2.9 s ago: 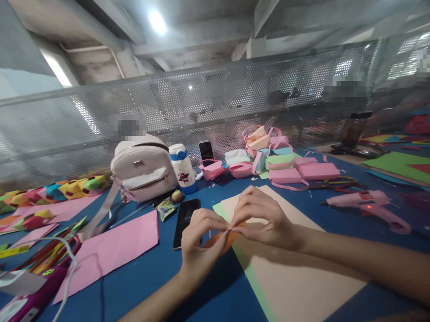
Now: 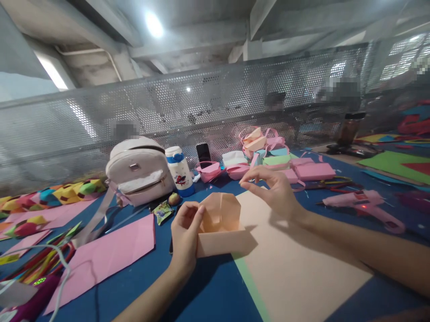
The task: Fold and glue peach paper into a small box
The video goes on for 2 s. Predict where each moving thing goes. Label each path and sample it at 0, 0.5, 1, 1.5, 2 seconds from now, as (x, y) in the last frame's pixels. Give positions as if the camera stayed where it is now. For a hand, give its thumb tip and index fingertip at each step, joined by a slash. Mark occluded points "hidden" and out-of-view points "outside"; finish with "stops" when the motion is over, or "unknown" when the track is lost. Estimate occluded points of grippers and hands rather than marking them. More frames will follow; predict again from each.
peach paper box: (222, 227) (230, 236) (235, 246) (236, 249) (234, 241)
left hand: (205, 205)/(202, 211) (214, 211)/(207, 214) (220, 221)/(224, 226) (222, 226)/(227, 230) (220, 222)/(220, 226)
right hand: (243, 181)/(243, 184) (234, 199)/(231, 193) (228, 217)/(227, 215) (228, 215)/(233, 222) (236, 198)/(235, 206)

